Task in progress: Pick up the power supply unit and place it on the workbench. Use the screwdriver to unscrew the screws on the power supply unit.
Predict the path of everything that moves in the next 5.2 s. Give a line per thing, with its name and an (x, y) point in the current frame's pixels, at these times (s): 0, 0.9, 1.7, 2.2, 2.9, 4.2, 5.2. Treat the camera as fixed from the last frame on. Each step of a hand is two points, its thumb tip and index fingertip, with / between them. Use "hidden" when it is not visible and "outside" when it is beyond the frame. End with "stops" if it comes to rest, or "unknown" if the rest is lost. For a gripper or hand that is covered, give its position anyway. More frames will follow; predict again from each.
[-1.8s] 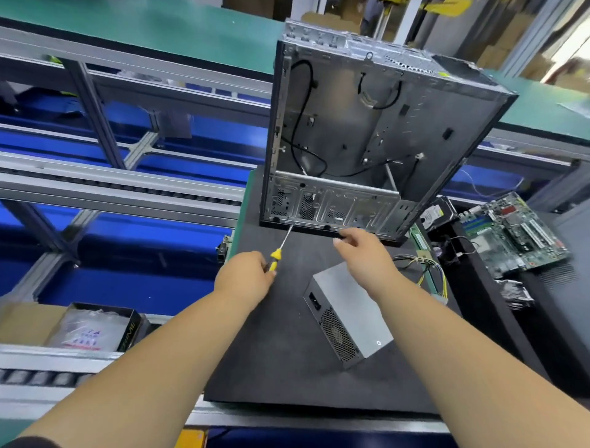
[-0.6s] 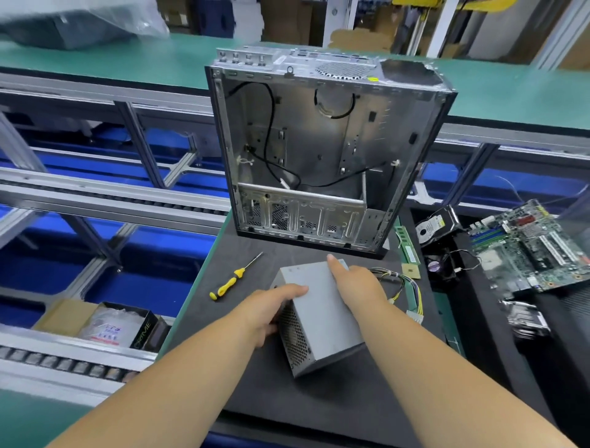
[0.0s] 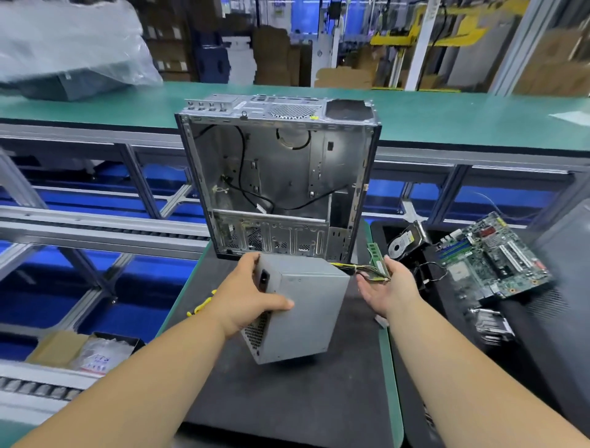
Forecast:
gray power supply unit: (297, 308) (288, 308) (287, 325) (286, 327) (292, 326) (287, 319) (297, 326)
yellow and black screwdriver: (204, 304) (204, 304) (204, 304) (204, 304) (204, 304) (323, 254) (336, 257)
left hand: (293, 306)/(272, 261) (268, 343)/(304, 313) (271, 345)/(264, 298) (276, 357)/(256, 302) (283, 327)/(259, 315) (289, 252)/(297, 260) (273, 282)/(284, 281)
right hand: (381, 256)/(370, 264) (382, 270)/(389, 267) (374, 283)/(382, 283) (352, 293)/(382, 280) (299, 292)/(314, 279) (318, 257)/(312, 248) (335, 246)/(336, 234)

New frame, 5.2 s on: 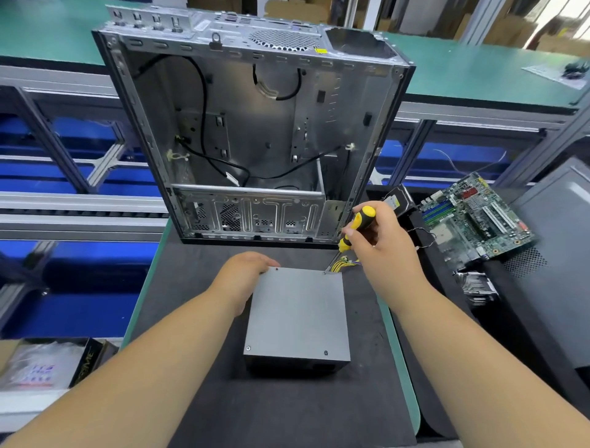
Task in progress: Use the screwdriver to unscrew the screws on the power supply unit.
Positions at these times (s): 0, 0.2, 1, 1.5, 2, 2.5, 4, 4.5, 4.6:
yellow and black screwdriver: (348, 240) (341, 239) (343, 237) (339, 238) (342, 236) (339, 237) (336, 232) (341, 241) (345, 239)
left hand: (263, 271)/(277, 269) (253, 273)/(270, 267) (331, 273)/(327, 272) (321, 278)/(324, 273) (324, 274)/(325, 272) (323, 277)/(325, 273) (327, 277)/(324, 274) (340, 284)/(327, 272) (339, 282)/(328, 271)
right hand: (347, 227)/(351, 215) (344, 232)/(340, 209) (341, 222)/(341, 202) (337, 215)/(330, 201) (337, 214)/(343, 200) (330, 214)/(339, 204) (331, 206)/(335, 197) (343, 212)/(334, 204) (344, 216)/(340, 198)

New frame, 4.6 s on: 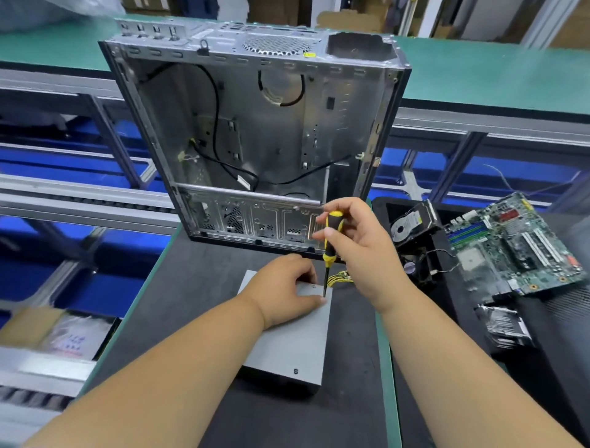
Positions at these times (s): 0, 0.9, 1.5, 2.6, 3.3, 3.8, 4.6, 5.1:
left hand: (325, 298)/(315, 285) (312, 289)/(312, 283) (308, 284)/(314, 283) stops
right hand: (328, 229)/(324, 208) (332, 230)/(333, 226) (340, 238)/(336, 214) (344, 244)/(327, 227) (345, 244)/(330, 226) (342, 248)/(324, 233) (323, 241)/(317, 219) (322, 237)/(317, 217)

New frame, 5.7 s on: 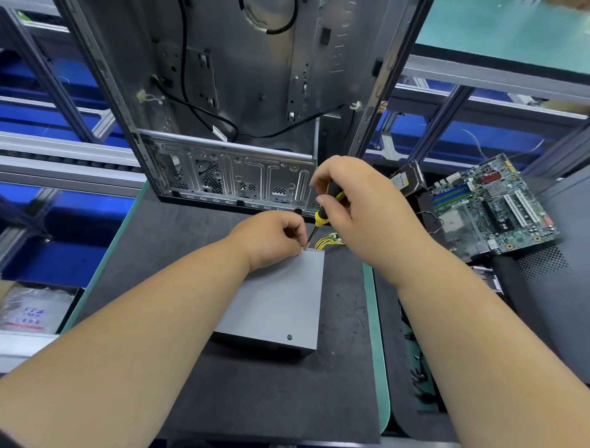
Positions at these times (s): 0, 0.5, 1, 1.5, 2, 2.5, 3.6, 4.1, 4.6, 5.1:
gray power supply unit: (273, 297) (274, 298) (275, 297) (274, 296) (273, 301) (263, 308) stops
yellow and black screwdriver: (323, 215) (320, 212) (325, 215) (339, 202) (330, 267) (312, 318) (307, 318) (303, 326) (309, 318) (310, 325)
left hand: (298, 249)/(306, 247) (298, 250)/(308, 245) (297, 248)/(308, 245) (268, 247)/(293, 240) (267, 295)/(273, 303) (295, 355)/(292, 336) (295, 347)/(291, 336) (296, 343)/(287, 343) (288, 343)/(291, 342) (292, 336)/(289, 338)
right hand: (323, 197)/(314, 186) (308, 180)/(315, 181) (319, 188)/(322, 178) (345, 187)/(353, 167) (333, 236)/(336, 233) (312, 289)/(320, 285) (310, 299)/(289, 248) (310, 297)/(291, 260) (316, 300)/(310, 266) (310, 302)/(305, 278)

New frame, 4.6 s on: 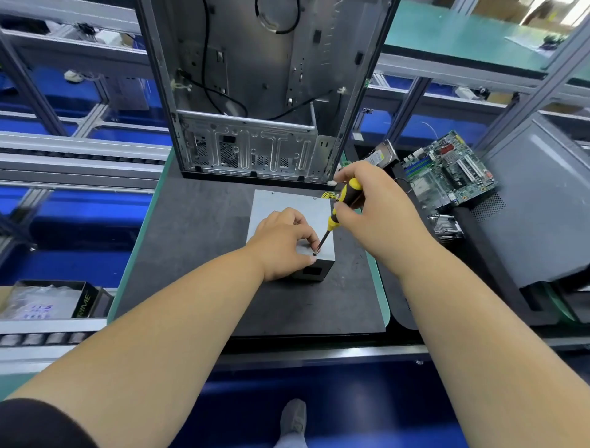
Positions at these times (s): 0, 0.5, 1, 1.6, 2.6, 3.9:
yellow and black screwdriver: (336, 217) (338, 218) (360, 212) (367, 210) (367, 214) (395, 190)
left hand: (314, 258)/(317, 254) (317, 251)/(316, 251) (312, 246)/(311, 243) (305, 250)/(304, 246) (307, 249)/(304, 244) (324, 216)/(333, 212)
right hand: (340, 204)/(334, 181) (337, 203)/(332, 188) (364, 194)/(362, 186) (368, 191)/(369, 184) (369, 197)/(371, 191) (418, 192)/(415, 193)

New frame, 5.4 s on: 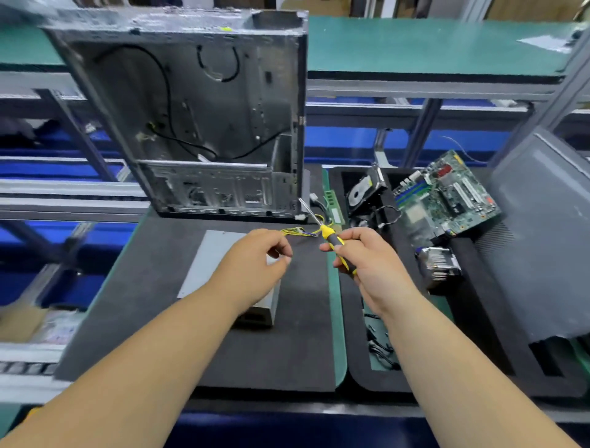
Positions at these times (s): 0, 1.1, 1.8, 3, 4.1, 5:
gray power supply unit: (233, 276) (220, 276) (212, 277) (212, 275) (209, 276) (214, 276)
yellow and black screwdriver: (329, 235) (192, 259) (152, 260) (146, 258) (151, 262) (158, 260)
left hand: (285, 259)/(289, 257) (178, 297)/(189, 274) (185, 299)/(184, 283) (185, 296)/(181, 289) (185, 296)/(177, 289) (187, 302)/(184, 290)
right hand: (337, 248)/(334, 239) (195, 241)/(200, 249) (153, 257)/(149, 236) (155, 242)/(145, 221) (162, 252)/(146, 234) (161, 244)/(153, 230)

